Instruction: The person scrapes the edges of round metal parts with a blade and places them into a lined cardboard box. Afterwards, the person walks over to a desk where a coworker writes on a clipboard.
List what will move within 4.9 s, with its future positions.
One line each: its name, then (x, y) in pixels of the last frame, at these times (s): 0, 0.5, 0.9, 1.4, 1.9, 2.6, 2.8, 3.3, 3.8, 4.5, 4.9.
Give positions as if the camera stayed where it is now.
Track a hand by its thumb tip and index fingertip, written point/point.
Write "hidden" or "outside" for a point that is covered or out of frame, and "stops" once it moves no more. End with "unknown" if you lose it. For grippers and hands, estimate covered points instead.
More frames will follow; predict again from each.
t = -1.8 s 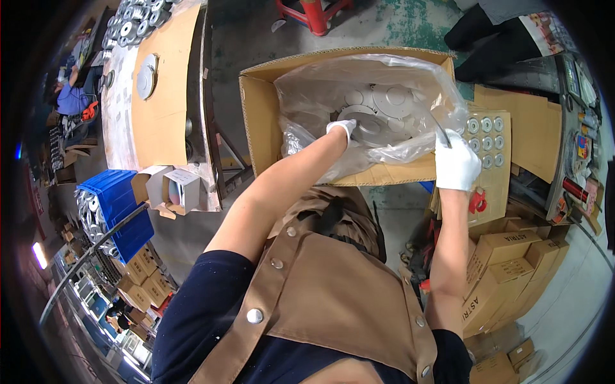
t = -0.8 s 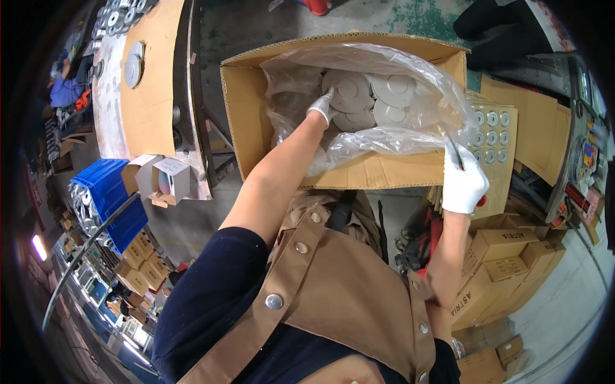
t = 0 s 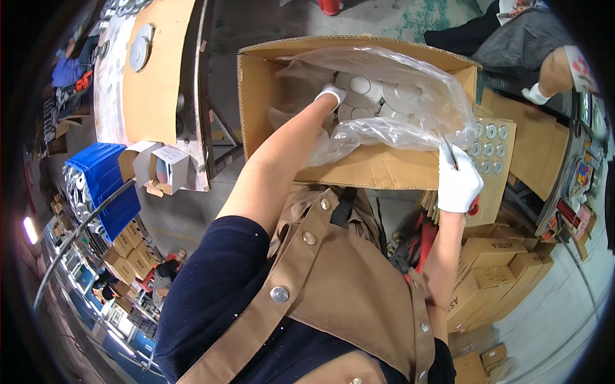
round gray metal cover plate: (138, 54) (138, 54) (138, 54) (149, 46) (123, 75) (157, 111) (162, 117) (166, 125) (161, 142) (172, 136) (176, 138)
thin metal scraping blade: (449, 151) (368, 110) (274, 91) (211, 97) (193, 58) (210, 78) (210, 86) (216, 92) (208, 82) (214, 93) (227, 92)
left hand: (340, 91)/(337, 93) (295, 129)/(283, 124) (168, 60)/(177, 50) (148, 53)/(153, 50) (126, 90)/(135, 77) (151, 116)/(167, 108) (138, 115)/(174, 102) (162, 132)/(178, 121) (165, 146)/(166, 129) (177, 141)/(179, 123) (177, 149)/(179, 133)
right hand: (446, 148)/(452, 146) (365, 111)/(368, 95) (277, 102)/(276, 86) (218, 102)/(210, 89) (186, 73)/(193, 68) (201, 94)/(206, 94) (204, 102)/(210, 102) (212, 115)/(216, 109) (205, 129)/(199, 112) (209, 129)/(210, 113) (221, 128)/(225, 110)

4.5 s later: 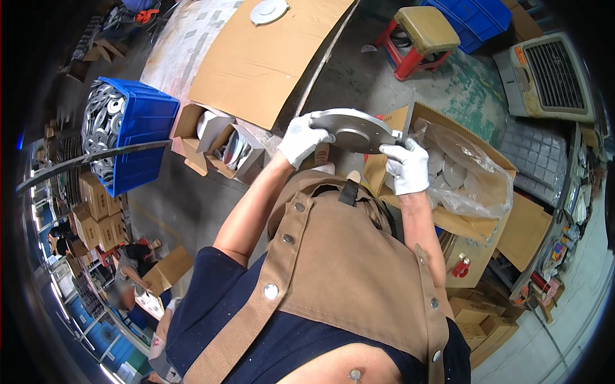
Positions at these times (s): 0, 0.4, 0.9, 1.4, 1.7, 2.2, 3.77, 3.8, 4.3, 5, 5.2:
round gray metal cover plate: (354, 132) (349, 136) (336, 135) (328, 140) (329, 141) (331, 143) (324, 128) (324, 128) (313, 143) (309, 151) (310, 151)
thin metal scraping blade: (407, 125) (401, 126) (379, 113) (364, 107) (358, 110) (352, 104) (390, 102) (392, 100) (357, 111) (342, 108) (346, 111)
left hand: (330, 136)/(332, 120) (327, 143)/(329, 129) (316, 134)/(324, 124) (311, 132)/(321, 130) (314, 141)/(309, 115) (335, 141)/(334, 125) (322, 124)/(315, 114) (322, 126)/(316, 115) (262, 110)/(291, 106) (290, 114)/(316, 116) (285, 117)/(313, 115)
right hand: (386, 148)/(388, 135) (382, 150)/(385, 137) (360, 150)/(364, 135) (362, 138)/(355, 135) (351, 146)/(356, 134) (364, 130)/(363, 110) (386, 125)/(390, 111) (389, 122)/(392, 110) (373, 149)/(356, 138) (346, 144)/(337, 140) (334, 155)/(338, 137)

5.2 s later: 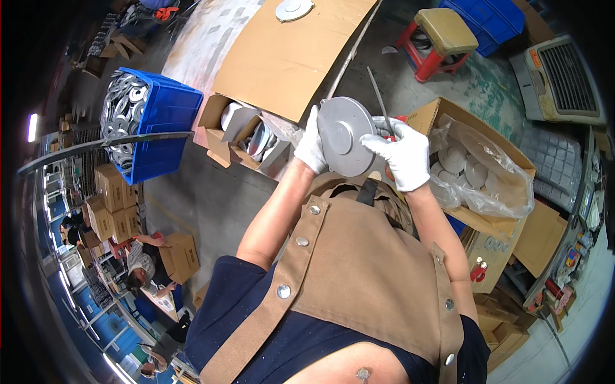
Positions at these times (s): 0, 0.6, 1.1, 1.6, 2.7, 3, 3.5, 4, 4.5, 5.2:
round gray metal cover plate: (344, 136) (356, 159) (353, 150) (357, 155) (362, 156) (363, 156) (362, 154) (361, 154) (355, 159) (357, 160)
thin metal scraping blade: (380, 99) (373, 102) (357, 122) (352, 134) (363, 133) (366, 132) (364, 126) (363, 124) (364, 125) (365, 133)
left hand: (316, 107)/(342, 106) (357, 145)/(352, 139) (353, 138)/(345, 134) (358, 146)/(354, 145) (365, 151)/(356, 148) (362, 147)/(360, 141) (358, 144)/(351, 142) (359, 146)/(353, 145) (345, 152)/(341, 146) (352, 154)/(346, 150)
right hand: (368, 141)/(371, 125) (374, 138)/(371, 128) (387, 145)/(375, 127) (370, 150)/(372, 146) (389, 148)/(378, 135) (395, 150)/(386, 138) (385, 135)/(391, 140) (392, 131)/(380, 125) (396, 140)/(381, 129) (392, 152)/(386, 139)

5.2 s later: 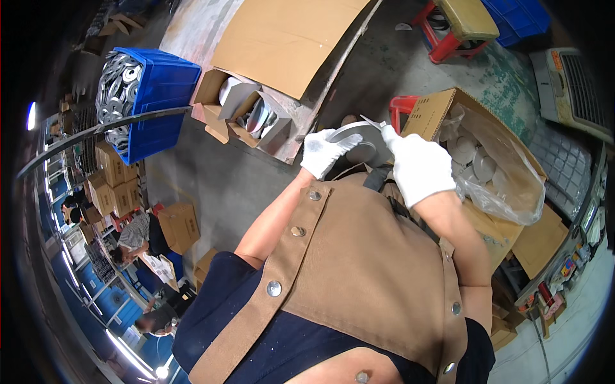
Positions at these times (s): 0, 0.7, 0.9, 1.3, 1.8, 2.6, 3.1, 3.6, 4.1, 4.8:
round gray metal cover plate: (362, 147) (364, 146) (364, 145) (363, 145) (355, 134) (358, 138) (347, 130) (339, 121) (334, 123) (252, 185)
thin metal scraping blade: (373, 123) (373, 117) (375, 118) (376, 120) (407, 75) (365, 107) (417, 62) (378, 56) (360, 57) (260, 130)
left hand: (357, 141)/(351, 135) (358, 141)/(353, 136) (359, 139)/(352, 136) (358, 138)/(352, 137) (343, 125)/(340, 117) (359, 135)/(350, 129) (326, 111)/(335, 107) (309, 103)/(325, 96) (301, 97)/(333, 88) (220, 190)/(234, 163)
right hand: (400, 148)/(395, 132) (398, 136)/(394, 125) (398, 135)/(396, 128) (407, 147)/(391, 130) (427, 101)/(421, 83) (396, 131)/(380, 113) (440, 94)/(438, 77) (389, 97)/(392, 92) (362, 90)/(362, 89) (278, 160)/(276, 153)

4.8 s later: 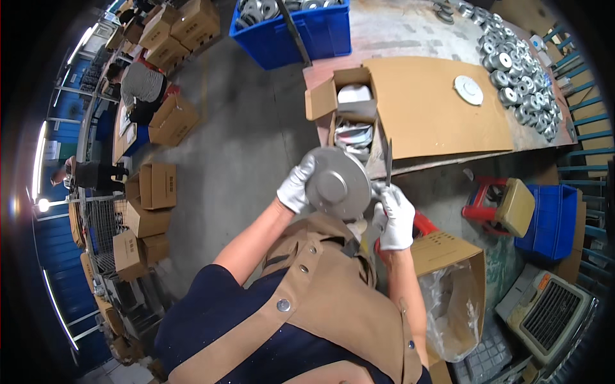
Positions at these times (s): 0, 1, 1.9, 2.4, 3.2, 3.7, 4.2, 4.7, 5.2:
round gray metal cover plate: (336, 184) (187, 144) (175, 69) (178, 33) outside outside outside outside outside
thin metal scraping blade: (389, 163) (198, 116) (189, 50) (197, 20) outside outside outside outside outside
left hand: (312, 158)/(333, 153) (169, 149)/(182, 146) (162, 76)/(169, 75) (168, 37)/(174, 38) outside outside outside outside outside
right hand: (379, 193)/(378, 186) (198, 127)/(200, 130) (188, 54)/(190, 57) (193, 27)/(190, 31) outside outside outside outside outside

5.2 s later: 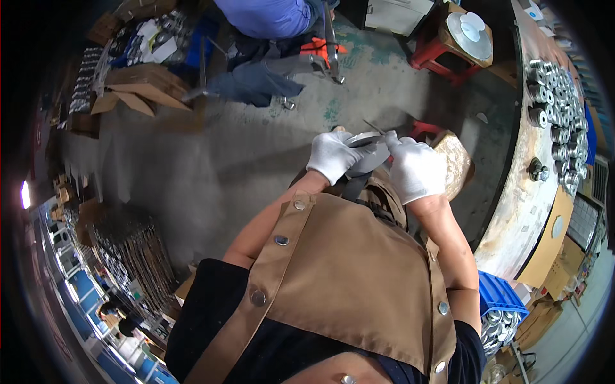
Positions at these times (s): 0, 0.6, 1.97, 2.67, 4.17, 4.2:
round gray metal cover plate: (365, 154) (364, 90) outside outside hidden hidden
thin metal scraping blade: (376, 128) (375, 58) outside outside hidden hidden
left hand: (370, 150)/(356, 145) (354, 90)/(344, 86) outside outside outside outside
right hand: (399, 157)/(394, 139) (387, 69)/(393, 68) outside outside outside outside

